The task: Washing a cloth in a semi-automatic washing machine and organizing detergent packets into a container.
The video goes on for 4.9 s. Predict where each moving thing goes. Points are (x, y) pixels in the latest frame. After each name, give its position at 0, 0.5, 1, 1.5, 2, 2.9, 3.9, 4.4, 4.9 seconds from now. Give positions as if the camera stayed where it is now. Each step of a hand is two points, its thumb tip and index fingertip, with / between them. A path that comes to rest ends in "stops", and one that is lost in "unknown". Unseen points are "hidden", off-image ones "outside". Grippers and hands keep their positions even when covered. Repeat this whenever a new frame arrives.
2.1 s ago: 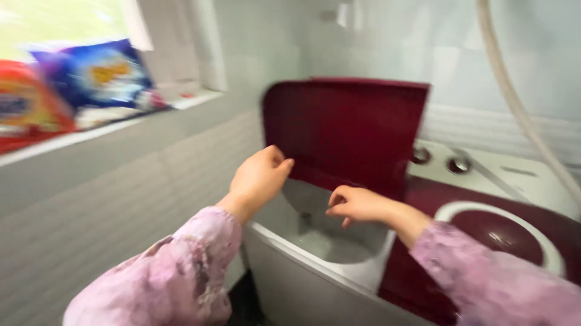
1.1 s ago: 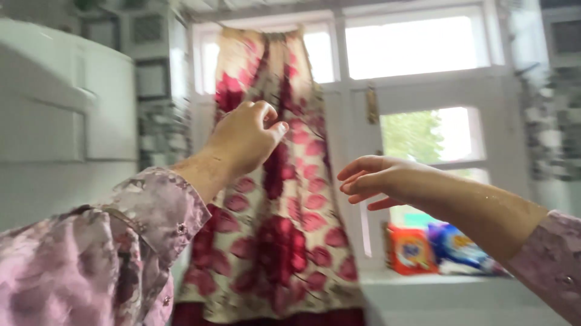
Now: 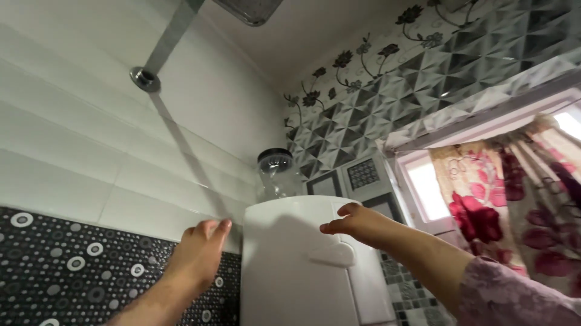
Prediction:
clear plastic jar: (280, 179) (280, 179) (279, 181) (277, 180) (314, 165) (456, 217) outside outside hidden
black screw-on jar lid: (275, 157) (275, 157) (277, 162) (273, 158) (295, 121) (433, 148) outside hidden hidden
left hand: (222, 231)/(219, 220) (219, 232)/(209, 210) (212, 236)/(209, 207) (220, 246)/(211, 208) (242, 229)/(218, 200) (477, 296)/(468, 286) outside outside outside
right hand: (324, 229)/(341, 217) (296, 194)/(322, 176) (270, 194)/(312, 167) (280, 185)/(320, 162) (322, 178)/(364, 148) (483, 239)/(534, 200) outside outside unknown

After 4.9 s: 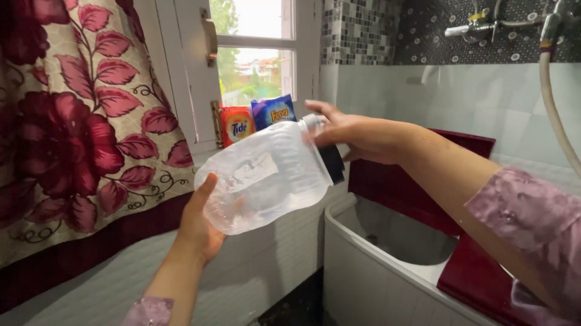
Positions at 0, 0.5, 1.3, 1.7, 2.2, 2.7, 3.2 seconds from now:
clear plastic jar: (265, 177) (318, 194) outside outside outside outside (405, 186)
black screw-on jar lid: (330, 156) (386, 179) outside outside outside outside hidden
left hand: (209, 176)/(228, 169) (272, 187)/(288, 180) (531, 212)/(569, 228) (558, 218)/(576, 227) (556, 224)/(578, 234) (513, 218)/(527, 219) (359, 186)/(372, 180)
right hand: (307, 137)/(310, 104) (379, 166)/(368, 148) outside outside outside outside (481, 154)/(474, 157)

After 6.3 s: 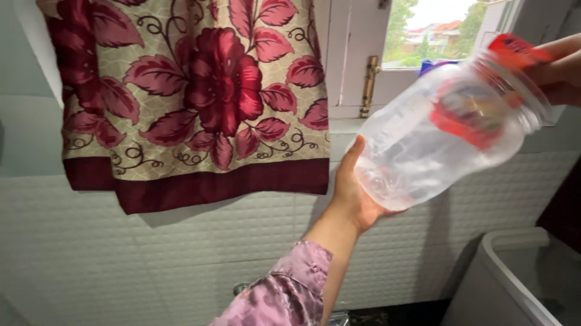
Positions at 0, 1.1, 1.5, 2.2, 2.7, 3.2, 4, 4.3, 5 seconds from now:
clear plastic jar: (447, 134) (406, 126) (408, 117) (400, 112) (446, 130) (463, 153) (485, 159) outside hidden
orange Tide detergent packet: (486, 98) (385, 150) (387, 139) (383, 137) (407, 156) (416, 168) (415, 175) (549, 198) hidden
blue Fena detergent packet: (438, 66) (475, 90) (483, 94) (472, 105) (490, 122) (510, 142) (473, 174) outside hidden
left hand: (358, 137)/(391, 139) (330, 133)/(359, 131) (333, 126)/(364, 124) (332, 130)/(366, 125) (359, 135)/(392, 135) (389, 137)/(411, 142) (402, 150)/(432, 146) (510, 168)/(569, 166) unknown
right hand: (549, 116)/(526, 111) (461, 101)/(511, 82) (481, 106)/(471, 102) (473, 135)/(474, 93) unknown

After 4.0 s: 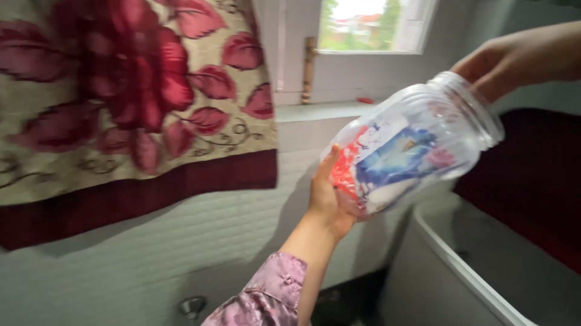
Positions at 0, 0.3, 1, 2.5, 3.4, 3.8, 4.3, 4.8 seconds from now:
clear plastic jar: (413, 147) outside hidden hidden hidden hidden hidden hidden
orange Tide detergent packet: (347, 170) (447, 183) outside outside outside outside outside hidden
blue Fena detergent packet: (404, 161) outside hidden hidden hidden hidden hidden hidden
left hand: (336, 143)/(366, 136) (434, 156)/(482, 149) outside outside outside outside unknown
right hand: (494, 117)/(473, 114) outside unknown

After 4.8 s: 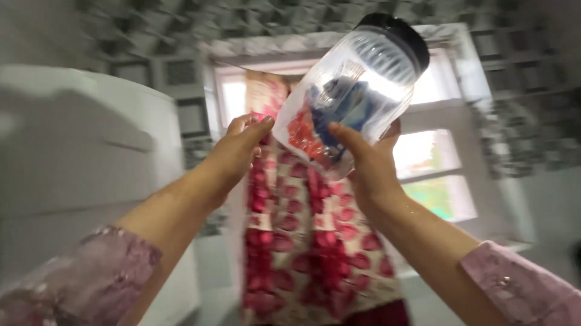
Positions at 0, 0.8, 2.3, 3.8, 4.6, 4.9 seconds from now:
clear plastic jar: (345, 101) outside (46, 18) outside hidden hidden
black screw-on jar lid: (395, 38) outside outside hidden hidden hidden
orange Tide detergent packet: (302, 131) (117, 16) hidden hidden hidden hidden
blue Fena detergent packet: (343, 109) (171, 0) (35, 34) outside hidden hidden
left hand: (269, 121)/(253, 118) outside outside (238, 168)/(239, 156) (573, 222)/(551, 223) outside
right hand: (333, 130)/(376, 104) (137, 14)/(222, 11) (36, 36)/(96, 44) (183, 247)/(109, 161) (561, 232)/(513, 196) outside

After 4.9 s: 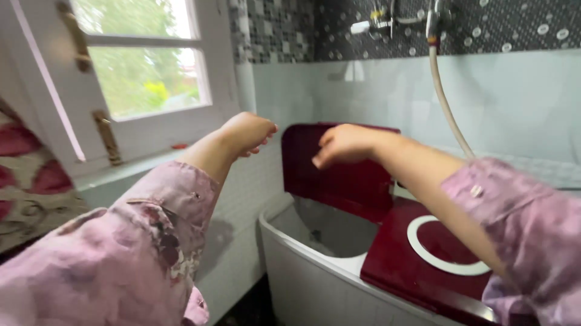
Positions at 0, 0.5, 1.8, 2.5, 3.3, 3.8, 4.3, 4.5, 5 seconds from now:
left hand: (275, 132)/(265, 142) (306, 182)/(303, 183) (315, 217)/(314, 219) (315, 217)/(315, 216) (314, 219)/(313, 219) (313, 218)/(311, 219) (312, 219)/(310, 219) (312, 219)/(310, 220) (317, 216)/(314, 216)
right hand: (315, 161)/(317, 145) (345, 210)/(348, 209) (357, 222)/(356, 223) (359, 222)/(362, 225) (359, 223)/(363, 227) (358, 224)/(362, 229) (356, 225)/(359, 229) (356, 225)/(360, 229) (361, 224)/(367, 226)

